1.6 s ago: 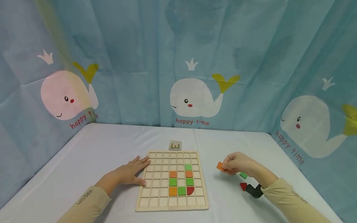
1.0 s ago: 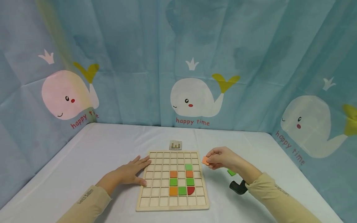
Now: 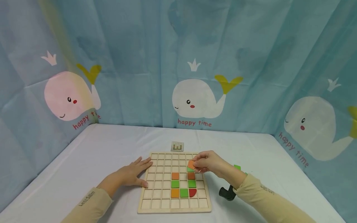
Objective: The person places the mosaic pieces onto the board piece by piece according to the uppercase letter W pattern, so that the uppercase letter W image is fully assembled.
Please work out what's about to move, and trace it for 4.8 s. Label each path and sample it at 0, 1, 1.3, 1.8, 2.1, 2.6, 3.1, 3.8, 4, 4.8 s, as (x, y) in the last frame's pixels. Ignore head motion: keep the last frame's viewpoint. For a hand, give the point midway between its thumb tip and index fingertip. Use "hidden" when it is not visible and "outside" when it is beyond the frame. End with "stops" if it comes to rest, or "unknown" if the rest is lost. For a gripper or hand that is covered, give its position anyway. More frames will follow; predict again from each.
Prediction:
orange square tile: (191, 164) (172, 169) (167, 170) (159, 175) stops
right hand: (189, 164) (169, 169) (163, 169) (156, 174) (156, 174) (173, 162) (200, 156) (232, 169) stops

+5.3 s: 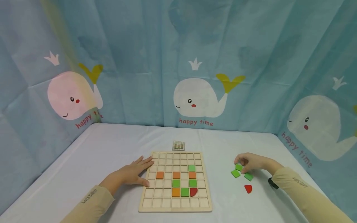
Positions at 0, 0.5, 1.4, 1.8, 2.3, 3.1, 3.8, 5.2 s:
green square tile: (239, 167) (241, 166) (236, 159) (228, 159) (223, 163) (206, 171) (194, 178) (172, 186)
right hand: (235, 171) (239, 169) (233, 160) (225, 159) (218, 162) (202, 170) (191, 177) (167, 186)

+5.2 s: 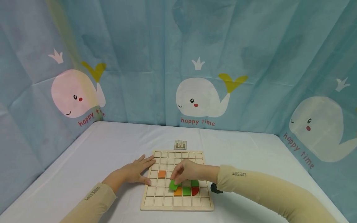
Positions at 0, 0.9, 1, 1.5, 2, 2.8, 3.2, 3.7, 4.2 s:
green square tile: (173, 185) (169, 190) stops
right hand: (169, 184) (164, 190) (164, 189) (170, 183) (190, 167) (219, 158) (228, 158) (232, 161) (236, 165)

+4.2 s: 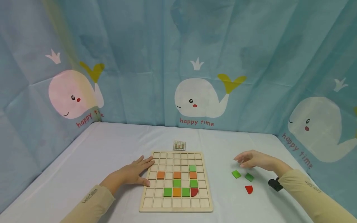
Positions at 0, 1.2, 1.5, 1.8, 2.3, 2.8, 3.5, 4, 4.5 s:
red quarter-circle tile: (249, 189) (249, 189) (249, 189) (249, 189) (249, 189) (249, 189) (248, 186) (241, 178) (228, 170)
right hand: (235, 165) (246, 186) (246, 189) (245, 191) (246, 192) (246, 192) (249, 189) (239, 179) (222, 171)

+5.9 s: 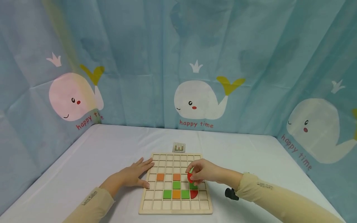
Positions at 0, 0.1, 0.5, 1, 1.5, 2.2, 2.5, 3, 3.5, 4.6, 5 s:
red quarter-circle tile: (191, 177) (189, 178) (182, 178) (169, 184) (163, 188) (160, 193) stops
right hand: (185, 178) (183, 178) (177, 180) (165, 187) (159, 190) (155, 195) (154, 195) (154, 193) (175, 175) (223, 168) (234, 175)

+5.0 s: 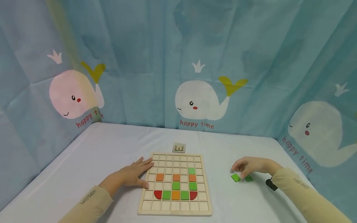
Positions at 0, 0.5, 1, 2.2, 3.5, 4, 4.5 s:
green square tile: (235, 178) (235, 178) (234, 173) (215, 159) (190, 158) (182, 161) (173, 167)
right hand: (234, 177) (235, 180) (234, 174) (212, 160) (187, 157) (180, 160) (170, 166)

